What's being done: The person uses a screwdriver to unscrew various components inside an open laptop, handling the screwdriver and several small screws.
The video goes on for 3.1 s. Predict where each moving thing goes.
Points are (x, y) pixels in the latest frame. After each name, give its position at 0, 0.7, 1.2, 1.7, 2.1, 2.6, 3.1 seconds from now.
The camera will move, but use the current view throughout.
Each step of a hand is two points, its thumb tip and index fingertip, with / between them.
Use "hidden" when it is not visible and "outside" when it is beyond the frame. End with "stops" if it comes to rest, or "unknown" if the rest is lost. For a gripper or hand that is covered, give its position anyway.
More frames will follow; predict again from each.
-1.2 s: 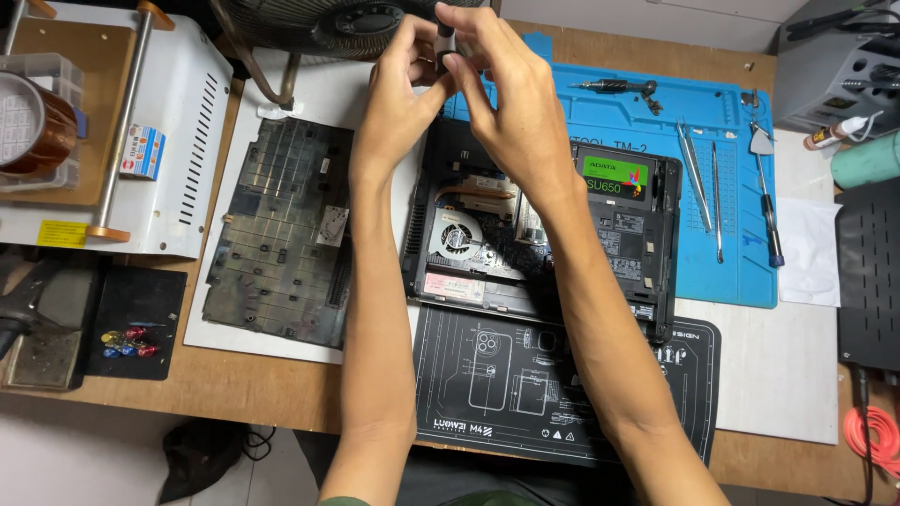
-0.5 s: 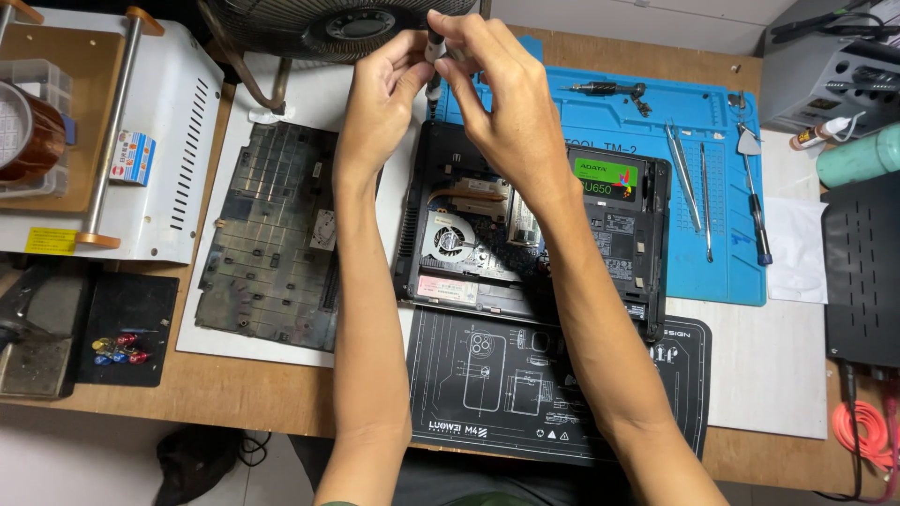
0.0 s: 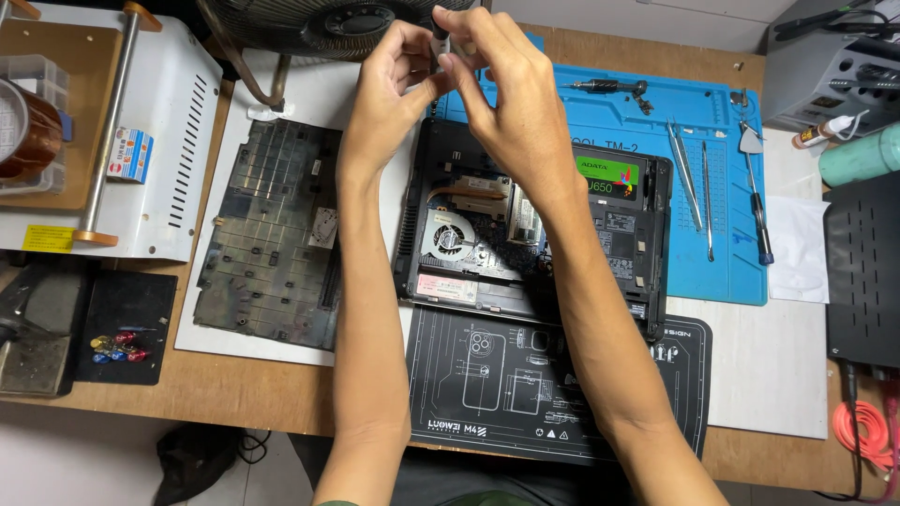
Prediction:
left hand: (460, 68)/(442, 48) (461, 69)/(439, 49) (454, 67)/(443, 60) (444, 65)/(456, 58) (442, 65)/(461, 54) (446, 71)/(456, 52) (460, 76)/(447, 60)

